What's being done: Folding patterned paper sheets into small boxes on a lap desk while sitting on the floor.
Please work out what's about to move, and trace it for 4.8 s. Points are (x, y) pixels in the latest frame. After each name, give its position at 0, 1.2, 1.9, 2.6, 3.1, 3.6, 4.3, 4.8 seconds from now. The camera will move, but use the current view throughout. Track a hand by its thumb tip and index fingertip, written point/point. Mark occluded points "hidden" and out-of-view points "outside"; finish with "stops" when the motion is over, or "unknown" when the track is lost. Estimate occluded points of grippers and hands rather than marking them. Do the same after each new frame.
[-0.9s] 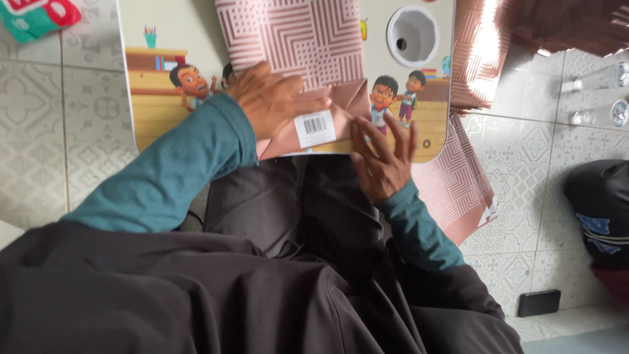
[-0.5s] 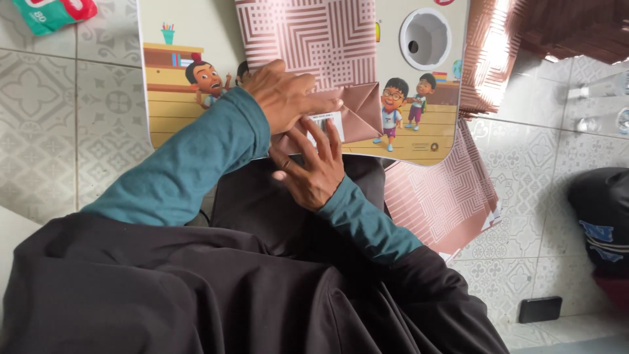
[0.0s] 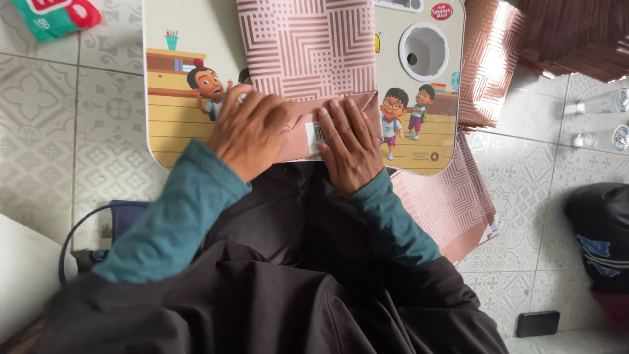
folded rose-gold patterned paper bag: (311, 67) (306, 80) (276, 87) (273, 158) (457, 79) (601, 72) (483, 58) (483, 51)
left hand: (290, 125)/(291, 110) (271, 168)/(278, 154) (279, 160)/(274, 139) (339, 182)/(274, 153) (367, 165)/(365, 164) (498, 84)/(494, 61) (438, 108)/(444, 80) (436, 104)/(444, 74)
right hand: (321, 144)/(319, 112) (318, 144)/(314, 114) (291, 162)/(279, 148) (388, 162)/(380, 154) (486, 143)/(486, 141) (583, 115)/(595, 105) (473, 101)/(488, 95) (477, 96)/(490, 91)

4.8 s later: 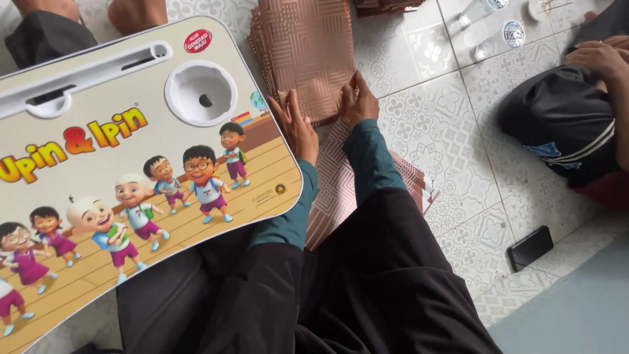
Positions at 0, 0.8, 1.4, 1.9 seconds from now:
folded rose-gold patterned paper bag: (310, 54) (324, 68) stops
flat rose-gold patterned paper sheet: (339, 187) (368, 213) (371, 223) (395, 245)
left hand: (307, 118)/(291, 91) (333, 209)/(320, 179) (328, 205)/(327, 181) (334, 213)/(328, 207)
right hand: (346, 86)/(359, 72) (400, 223)/(420, 223) (430, 226)/(439, 227) (476, 231)/(486, 242)

